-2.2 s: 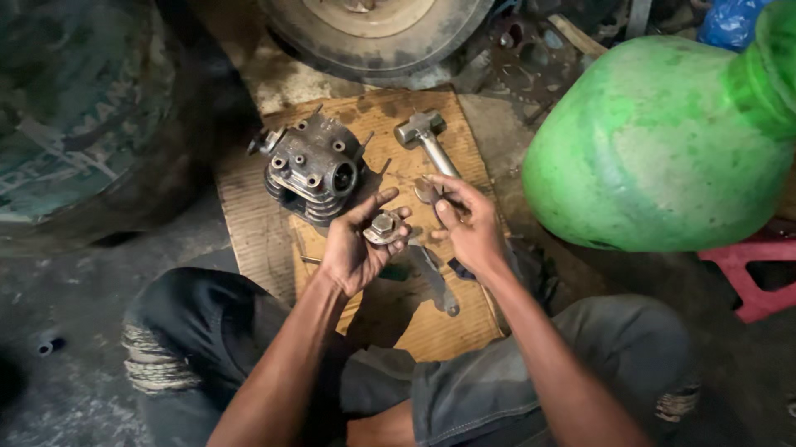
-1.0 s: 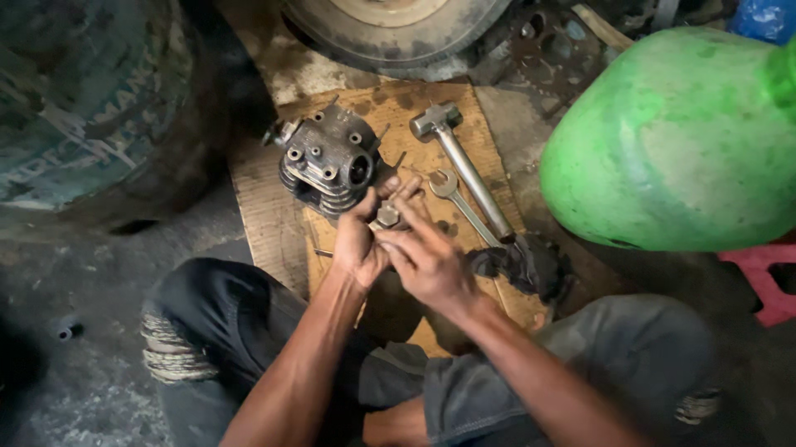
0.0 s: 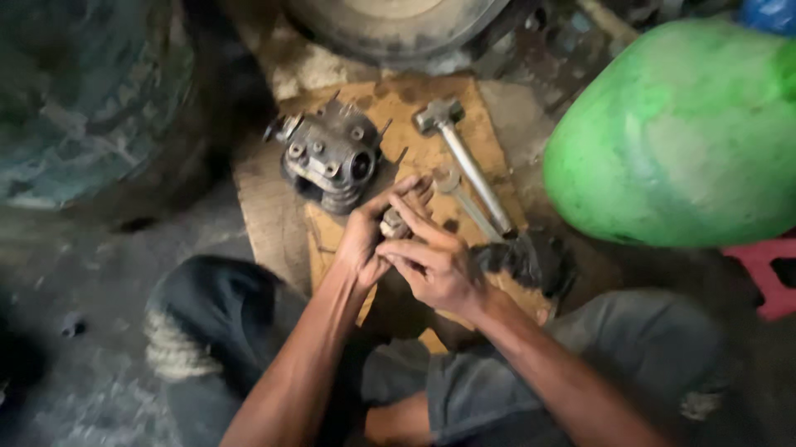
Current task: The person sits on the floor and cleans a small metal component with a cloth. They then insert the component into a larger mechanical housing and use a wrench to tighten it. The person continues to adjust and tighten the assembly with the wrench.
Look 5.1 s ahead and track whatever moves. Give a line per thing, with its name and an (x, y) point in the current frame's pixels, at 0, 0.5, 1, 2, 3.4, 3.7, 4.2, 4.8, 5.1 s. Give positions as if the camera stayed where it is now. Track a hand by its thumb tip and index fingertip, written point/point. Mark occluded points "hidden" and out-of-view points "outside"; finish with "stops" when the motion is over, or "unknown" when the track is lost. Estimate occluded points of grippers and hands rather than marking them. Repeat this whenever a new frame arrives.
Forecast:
left hand: (394, 192)/(417, 180) (394, 194)/(419, 185) (383, 200)/(386, 196) (398, 196)/(409, 182) (391, 204)/(391, 189) (390, 203)/(395, 183) (390, 206)/(395, 182) (398, 204)/(406, 180) (396, 204)/(402, 179)
right hand: (400, 249)/(390, 241) (403, 244)/(393, 242) (442, 215)/(432, 206) (422, 225)/(408, 227) (428, 228)/(413, 220) (422, 229)/(408, 230) (422, 228)/(411, 230) (427, 229)/(415, 226) (430, 229)/(417, 222)

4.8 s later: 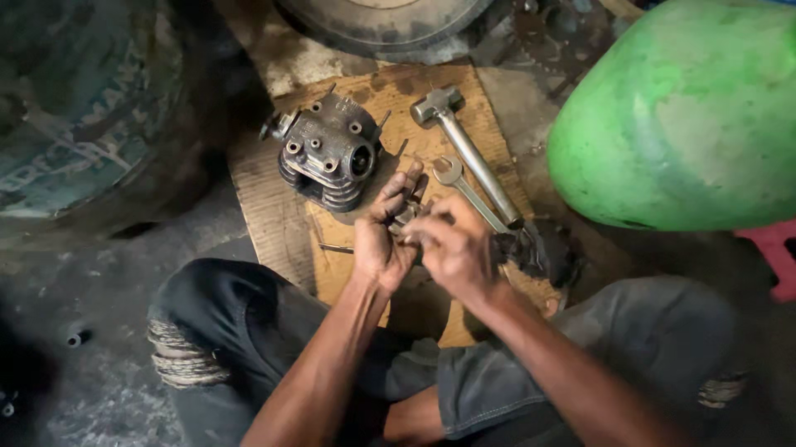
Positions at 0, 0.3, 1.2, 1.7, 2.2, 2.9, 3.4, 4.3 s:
round metal cap with hex head: (405, 221) (404, 219) (392, 220) (394, 214) (394, 213) (388, 213) (393, 216) (400, 218)
left hand: (398, 198)/(405, 173) (395, 198)/(401, 172) (387, 197)/(392, 166) (384, 194)/(391, 166) (384, 197)/(392, 167) (378, 197)/(388, 170) (386, 194)/(399, 163) (390, 197)/(405, 169)
right hand: (428, 221)/(415, 219) (431, 221)/(417, 215) (423, 226)/(408, 225) (418, 218)/(407, 212) (421, 220)/(406, 216) (414, 217)/(403, 219) (412, 220)/(410, 220) (453, 199)/(437, 195)

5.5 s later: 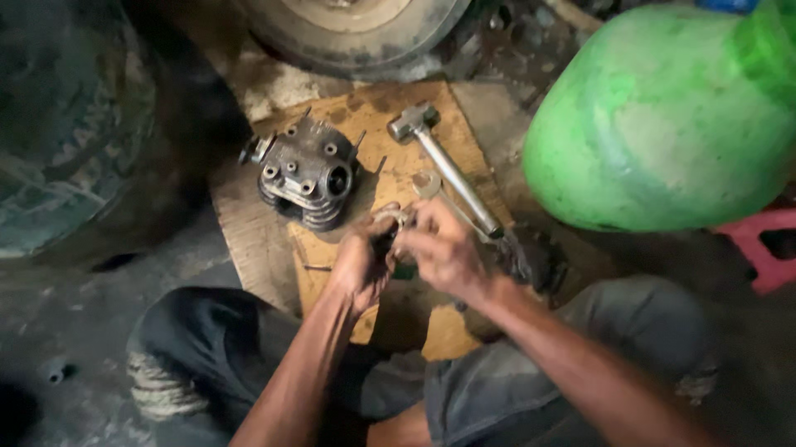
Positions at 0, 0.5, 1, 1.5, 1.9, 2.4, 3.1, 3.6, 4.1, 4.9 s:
round metal cap with hex head: (392, 223) (390, 225) (387, 227) (390, 228) (396, 225) (394, 229) (396, 232) (403, 231) (403, 236) (413, 244)
small brown piece of abrasive cloth: hidden hidden hidden hidden (426, 241) (414, 246) (411, 229) (423, 235) (411, 224) hidden
left hand: (388, 212)/(400, 199) (388, 217)/(397, 205) (385, 218)/(391, 204) (393, 218)/(399, 207) (392, 215)/(407, 200) (396, 221)/(404, 210) (396, 218)/(408, 209) (381, 205)/(417, 202) (383, 216)/(411, 207) (398, 228)/(415, 226)
right hand: (408, 230)/(401, 237) (422, 221)/(410, 217) (415, 234)/(403, 232) (429, 234)/(410, 224) (425, 217)/(423, 222) (416, 220)/(425, 220) (418, 213)/(421, 215) (420, 215)/(425, 201) (412, 217)/(411, 212) (415, 215)/(419, 217)

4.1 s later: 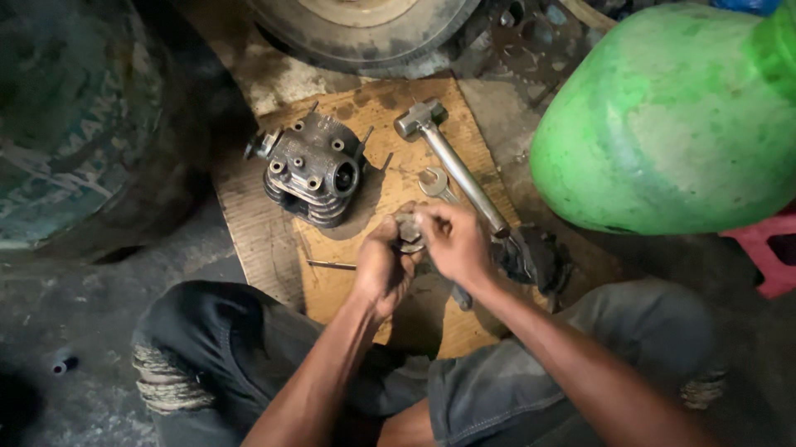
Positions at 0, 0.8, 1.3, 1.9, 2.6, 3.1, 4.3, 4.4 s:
round metal cap with hex head: (408, 232) (418, 240) (412, 240) (394, 227) (401, 231) (384, 222) (395, 224) (392, 223)
small brown piece of abrasive cloth: (417, 221) hidden hidden (412, 255) (415, 259) (418, 262) (431, 204) (412, 216)
left hand: (388, 212)/(417, 204) (403, 224)/(420, 223) (399, 218)/(420, 218) (376, 214)/(400, 207) (381, 212)/(404, 209) (362, 206)/(385, 194) (367, 201)/(396, 191) (360, 204)/(387, 199)
right hand: (418, 214)/(417, 208) (421, 212)/(425, 213) (424, 215)/(422, 218) (419, 230)/(412, 219) (419, 227)/(413, 220) (414, 255)/(401, 245) (441, 220)/(431, 192) (421, 222)/(410, 206)

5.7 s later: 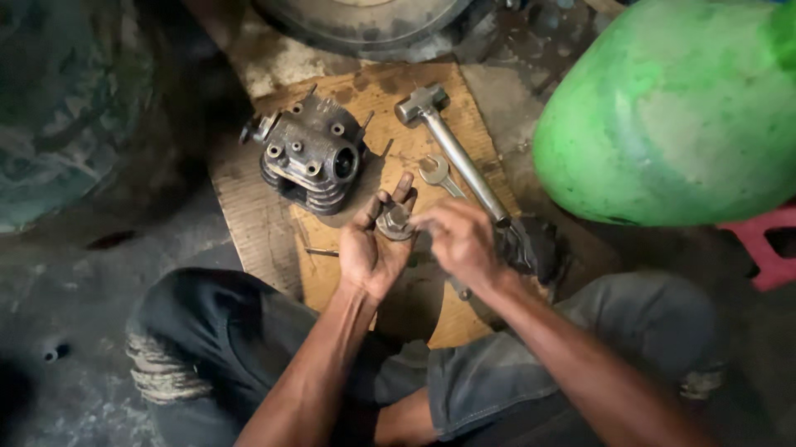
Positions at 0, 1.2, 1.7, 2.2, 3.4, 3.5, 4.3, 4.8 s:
round metal cap with hex head: (396, 221) (401, 243) (410, 242) (417, 237) (393, 252) (396, 246) (398, 252) (392, 250)
left hand: (375, 199)/(383, 201) (391, 207)/(412, 185) (400, 218)/(411, 192) (407, 219)/(417, 195) (382, 199)/(388, 215) (376, 203)/(394, 215) (363, 195)/(391, 213) (358, 195)/(392, 211)
right hand: (427, 220)/(408, 223) (420, 226)/(404, 221) (432, 218)/(411, 223) (443, 212)/(418, 210) (398, 227)/(407, 228) (399, 227)/(405, 232) (406, 229)/(412, 223) (393, 229)/(400, 219)

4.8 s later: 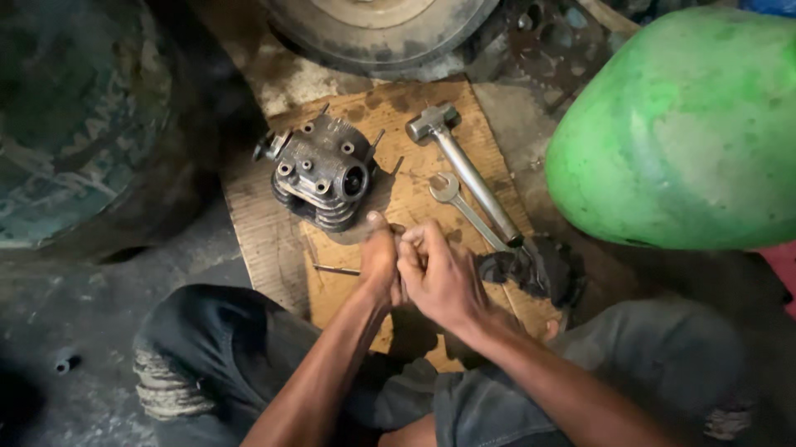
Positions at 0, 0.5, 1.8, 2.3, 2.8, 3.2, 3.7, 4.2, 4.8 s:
round metal cap with hex head: (404, 267) (397, 265) (398, 263) (398, 263) (396, 244) (409, 251) (403, 248) (404, 260) (416, 244)
small brown piece of abrasive cloth: hidden (424, 215) hidden (430, 219) (432, 221) (434, 216) (437, 208) (403, 239) (430, 242)
left hand: (370, 212)/(405, 229) (387, 219)/(415, 244) (392, 213)/(416, 234) (384, 210)/(420, 230) (384, 219)/(413, 210) (363, 186)/(430, 210) (377, 198)/(424, 208) (365, 199)/(417, 243) (412, 215)/(422, 210)
right hand: (404, 248)/(412, 238) (434, 216)/(425, 205) (406, 281)/(386, 275) (440, 216)/(435, 205) (443, 221)/(437, 215) (416, 239)/(396, 233) (447, 212)/(436, 204) (414, 251)/(415, 236) (425, 223)/(428, 231)

